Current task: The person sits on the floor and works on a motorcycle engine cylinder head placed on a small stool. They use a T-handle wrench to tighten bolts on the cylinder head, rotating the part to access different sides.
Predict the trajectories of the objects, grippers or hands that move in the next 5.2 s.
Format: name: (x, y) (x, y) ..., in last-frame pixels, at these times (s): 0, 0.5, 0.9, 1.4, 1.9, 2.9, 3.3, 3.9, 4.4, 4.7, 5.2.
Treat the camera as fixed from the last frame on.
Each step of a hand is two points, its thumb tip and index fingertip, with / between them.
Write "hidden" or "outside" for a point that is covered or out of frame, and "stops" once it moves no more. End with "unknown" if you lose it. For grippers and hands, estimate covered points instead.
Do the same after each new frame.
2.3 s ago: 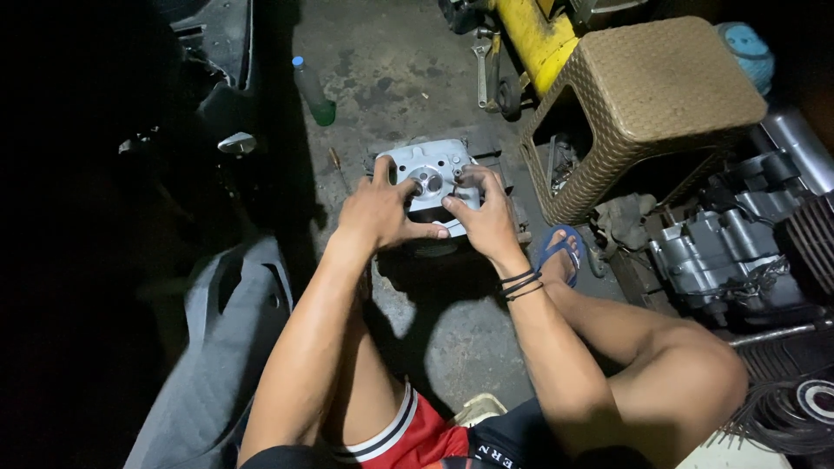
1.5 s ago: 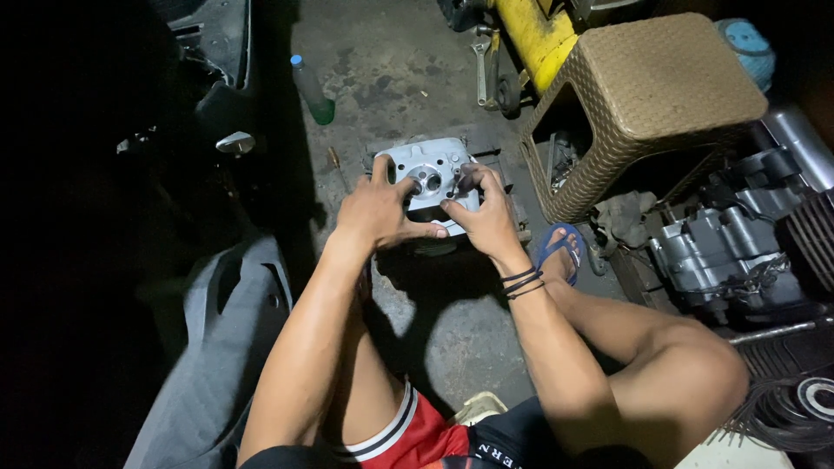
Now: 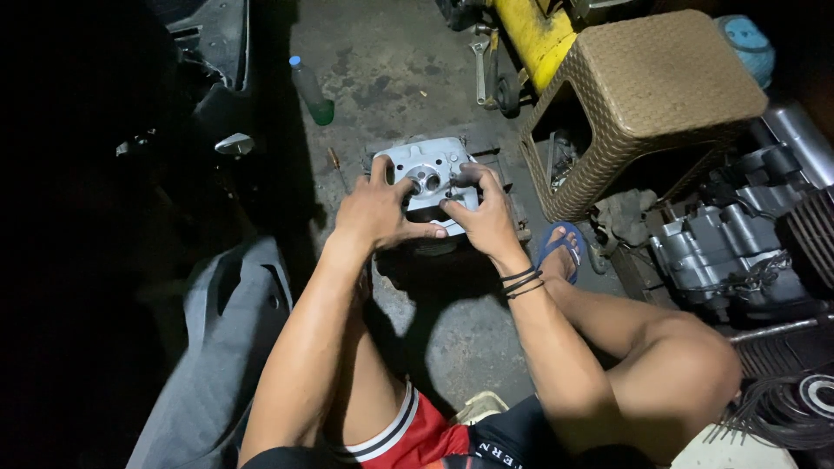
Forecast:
right hand: (443, 204)/(461, 180) (440, 203)/(457, 184) (449, 193)/(450, 190) (444, 199)/(456, 193) (444, 196)/(453, 197) (444, 193)/(450, 185) (448, 198)/(451, 196) (437, 200)/(452, 187) (445, 200)/(453, 193) (441, 197)/(459, 195) (435, 208)/(468, 167)

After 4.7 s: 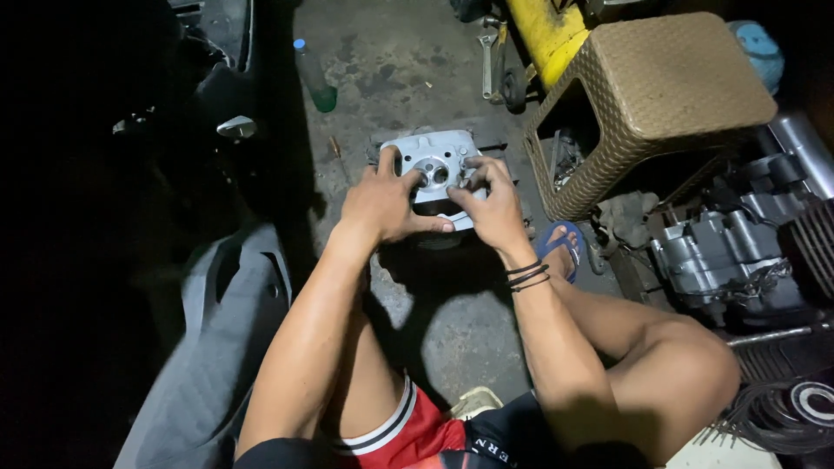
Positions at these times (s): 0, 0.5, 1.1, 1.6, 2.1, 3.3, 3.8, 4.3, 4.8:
metal T-handle wrench: hidden hidden hidden hidden hidden (460, 167) (445, 181) (458, 173) (447, 150)
left hand: (452, 228)/(415, 187) (454, 230)/(415, 189) (454, 231)/(413, 188) (452, 229)/(412, 190) (453, 231)/(415, 189) (450, 217)/(412, 186) (440, 202)/(430, 174) (455, 178)/(451, 172) (453, 176)/(457, 177)
right hand: (448, 191)/(467, 189) (441, 201)/(477, 161) (441, 200)/(475, 163) (442, 201)/(474, 162) (445, 201)/(474, 162) (465, 167)/(460, 152) (455, 165)/(453, 157) (462, 152)/(453, 143) (465, 143)/(457, 135)

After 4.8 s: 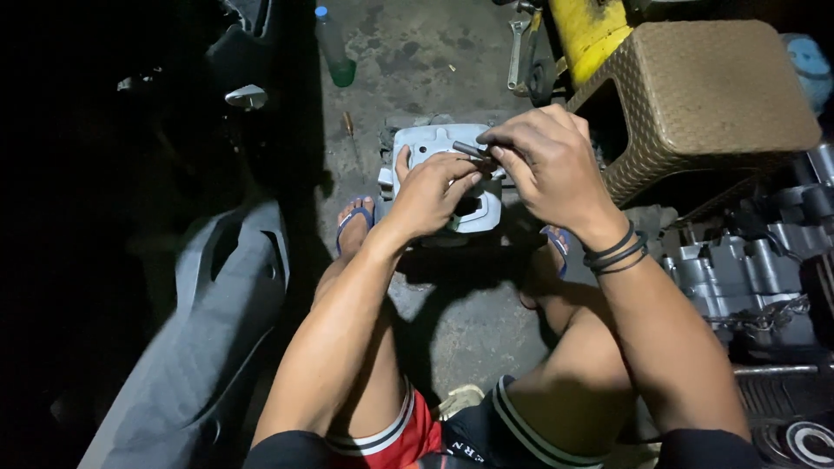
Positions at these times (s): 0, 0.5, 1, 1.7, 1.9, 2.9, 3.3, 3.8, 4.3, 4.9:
metal T-handle wrench: (474, 151) (475, 166) (483, 167) (479, 156) (474, 153) (472, 153) (477, 160) (490, 163) (482, 150) (487, 149)
left hand: (476, 178)/(479, 180) (480, 176)/(481, 161) (476, 175)/(482, 166) (482, 173)/(479, 159) (486, 185)/(479, 158) (481, 180)/(477, 176) (470, 178)/(478, 154) (479, 180)/(482, 167) stops

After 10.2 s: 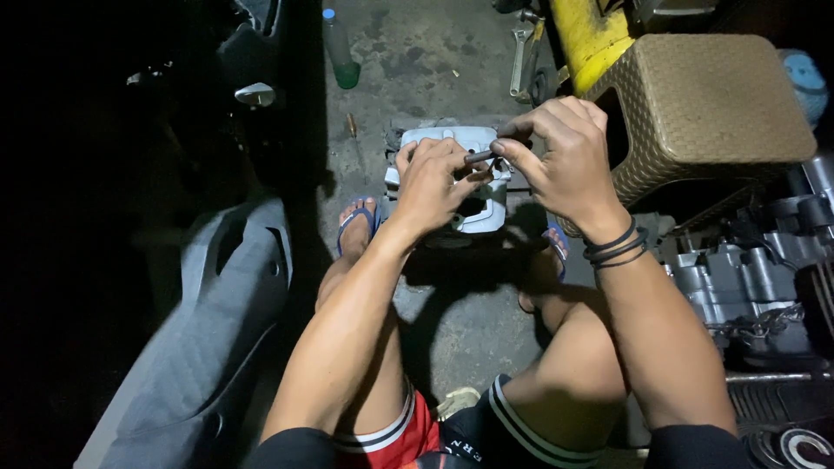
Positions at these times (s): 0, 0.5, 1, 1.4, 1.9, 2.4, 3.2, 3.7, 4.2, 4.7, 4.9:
metal T-handle wrench: (481, 156) (487, 180) (483, 178) (480, 155) (475, 175) (474, 170) (469, 168) (474, 167) (473, 171) (481, 178) (483, 182)
left hand: (483, 178)/(483, 171) (412, 149)/(409, 138) (424, 161)/(421, 145) (428, 161)/(421, 142) (429, 163)/(422, 143) (430, 163)/(423, 145) (430, 165)/(425, 148) (424, 164)/(428, 151) (482, 220)/(436, 176) (443, 205)/(438, 177) (441, 201)/(440, 178)
right hand: (494, 142)/(509, 131) (493, 162)/(506, 152) (491, 168)/(498, 156) (499, 150)/(507, 136) (496, 177)/(504, 162) (494, 173)/(501, 159) (486, 176)/(491, 164) (491, 178)/(497, 162) (492, 183)/(502, 164) (517, 203)/(545, 187) (496, 201)/(502, 203)

